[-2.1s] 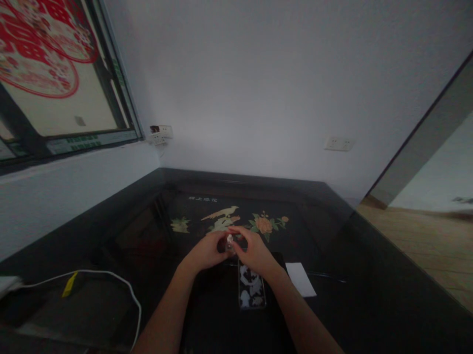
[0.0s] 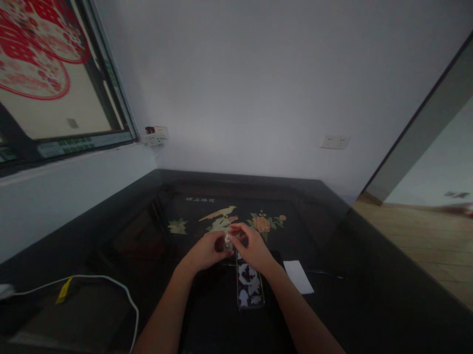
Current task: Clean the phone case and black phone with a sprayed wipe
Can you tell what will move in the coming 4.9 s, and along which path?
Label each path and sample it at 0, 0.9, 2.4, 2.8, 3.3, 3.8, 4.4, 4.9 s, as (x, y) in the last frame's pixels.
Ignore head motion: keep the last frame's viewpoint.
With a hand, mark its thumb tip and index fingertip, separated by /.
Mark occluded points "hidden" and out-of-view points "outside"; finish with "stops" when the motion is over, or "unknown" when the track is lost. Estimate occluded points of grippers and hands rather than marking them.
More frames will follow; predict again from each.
clear patterned phone case: (250, 283) (250, 283) (250, 278) (267, 269) (268, 267) (263, 258) (260, 263) (258, 257)
white wipe: (299, 277) (299, 277) (294, 263) (283, 224) (263, 243) (266, 280) (260, 242) (260, 286)
left hand: (231, 252)/(230, 245) (231, 251)/(233, 240) (242, 270)/(244, 274) (264, 252)/(263, 246) (261, 249)/(257, 248) (257, 245)/(252, 245) stops
right hand: (232, 237)/(229, 228) (227, 243)/(226, 234) (297, 261)/(302, 268) (285, 224)/(284, 226) (276, 253)/(263, 244) (282, 288)/(267, 276) (268, 252)/(254, 243) (274, 283)/(263, 277)

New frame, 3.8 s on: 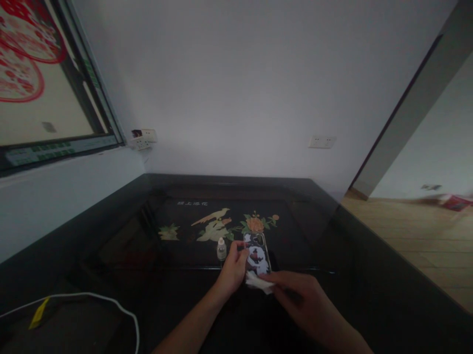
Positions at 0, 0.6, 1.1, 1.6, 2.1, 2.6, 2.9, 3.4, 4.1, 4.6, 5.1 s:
clear patterned phone case: (257, 260) (254, 265) (252, 259) (245, 256) (252, 261) (250, 264) (247, 256) (249, 262) (249, 259) (250, 268) (254, 265)
white wipe: (259, 282) (253, 244) (252, 289) (273, 231) (263, 233) (254, 243) (237, 283) (265, 228) (236, 303) (255, 243) (239, 325)
left hand: (251, 246)/(246, 247) (247, 243)/(244, 247) (250, 244)/(244, 246) (251, 246)/(254, 246) (246, 242)/(263, 250) (243, 241)/(258, 246) (240, 239)/(259, 243) (242, 239)/(262, 244) (242, 238)/(262, 244) (243, 240)/(262, 247) (245, 240)/(268, 250)
right hand: (275, 289)/(260, 278) (262, 253)/(248, 245) (267, 285)/(256, 280) (277, 237)/(276, 232) (273, 242)/(266, 233) (263, 254)/(253, 245) (249, 292)/(239, 287) (272, 235)/(267, 229) (252, 311)/(240, 300) (265, 255)/(255, 247) (257, 328)/(240, 325)

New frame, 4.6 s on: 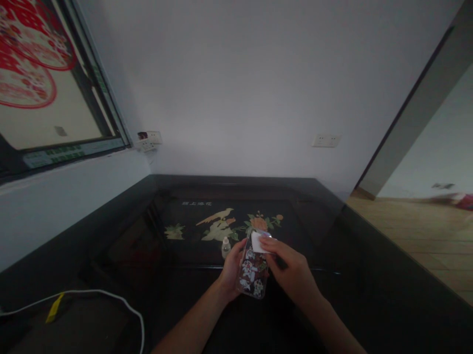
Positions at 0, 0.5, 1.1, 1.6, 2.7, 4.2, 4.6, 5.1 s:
clear patterned phone case: (255, 267) (258, 264) (257, 264) (262, 274) (260, 276) (259, 284) stops
white wipe: (259, 242) (245, 323) (299, 236) (293, 239) (289, 241) (290, 241) stops
black phone: hidden hidden (279, 281) (279, 281) (279, 281) (279, 278) (278, 272) (276, 261)
left hand: (247, 239)/(266, 247) (249, 240)/(272, 249) (252, 241)/(272, 251) (262, 263)/(251, 242) (258, 263)/(243, 249) (292, 271)/(265, 255) (285, 269)/(268, 257) (284, 268)/(267, 242)
right hand: (269, 254)/(259, 246) (263, 326)/(246, 323) (301, 233)/(302, 231) (295, 235)/(294, 234) (291, 237)/(289, 236) (293, 237)/(291, 236) (292, 237)/(290, 237) (295, 235)/(293, 235)

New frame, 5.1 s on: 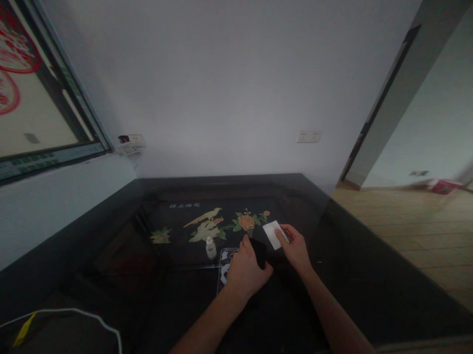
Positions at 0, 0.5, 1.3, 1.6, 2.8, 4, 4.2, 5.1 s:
white wipe: (275, 234) (273, 236) (248, 252) (248, 314) (254, 305) (249, 229) (237, 268) (244, 235)
black phone: (257, 257) (247, 261) (251, 267) (251, 266) hidden (246, 263) (246, 257) (247, 267)
left hand: (266, 262)/(250, 239) (257, 244)/(251, 240) (246, 239)/(259, 242) (242, 237)/(258, 242) unknown
right hand: (276, 230)/(276, 229) (274, 231)/(273, 230) (260, 261)/(245, 252) (266, 317)/(244, 312) (268, 303)/(255, 299) (259, 236)/(248, 230) (249, 277)/(232, 270) (255, 241)/(242, 235)

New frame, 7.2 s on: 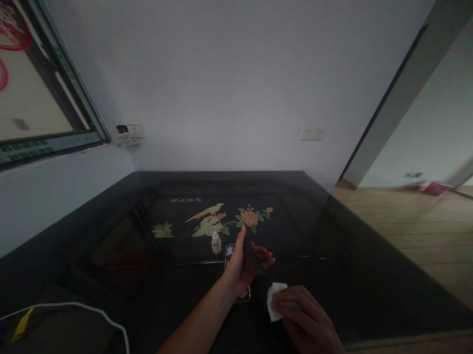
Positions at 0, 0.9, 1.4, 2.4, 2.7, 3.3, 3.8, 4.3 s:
white wipe: (276, 301) (277, 305) (292, 260) (260, 278) (252, 300) (294, 259) (284, 260) hidden
left hand: (244, 229)/(255, 246) (245, 230)/(257, 244) (256, 233)/(257, 246) (255, 237)/(266, 240) (251, 236)/(263, 240) (254, 237)/(260, 236) (253, 239)/(253, 236) (253, 239)/(243, 228)
right hand: (288, 311)/(274, 309) (290, 314)/(277, 315) (292, 254)/(292, 249) (270, 294)/(257, 292) (258, 312)/(247, 315) (295, 253)/(296, 246) (281, 249)/(280, 259) (253, 249)/(256, 252)

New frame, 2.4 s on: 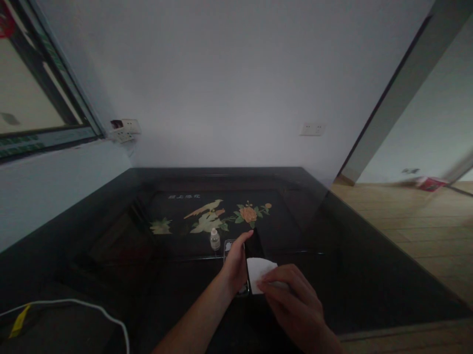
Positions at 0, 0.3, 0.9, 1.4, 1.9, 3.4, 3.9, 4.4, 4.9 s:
clear patterned phone case: (234, 265) (234, 265) (234, 265) (234, 265) (234, 265) (250, 257) (254, 250) stops
white wipe: (259, 273) (252, 294) (293, 253) (283, 255) hidden hidden hidden hidden hidden
black phone: (255, 251) (255, 253) (259, 257) (259, 258) (254, 252) (267, 246) (264, 248) (258, 249) (257, 249)
left hand: (254, 232)/(265, 235) (251, 231)/(262, 235) (254, 232)/(259, 231) (252, 234)/(252, 231) (253, 234)/(242, 224) (241, 249)/(241, 250) (252, 239)/(249, 240) (248, 239)/(248, 242) (247, 240)/(246, 243)
right hand: (269, 288)/(257, 286) (257, 306)/(247, 310) (294, 248)/(295, 241) (280, 244)/(280, 254) (252, 244)/(255, 247) (265, 233)/(266, 239) (263, 235)/(264, 241) (263, 238)/(258, 242) (263, 240)/(261, 240)

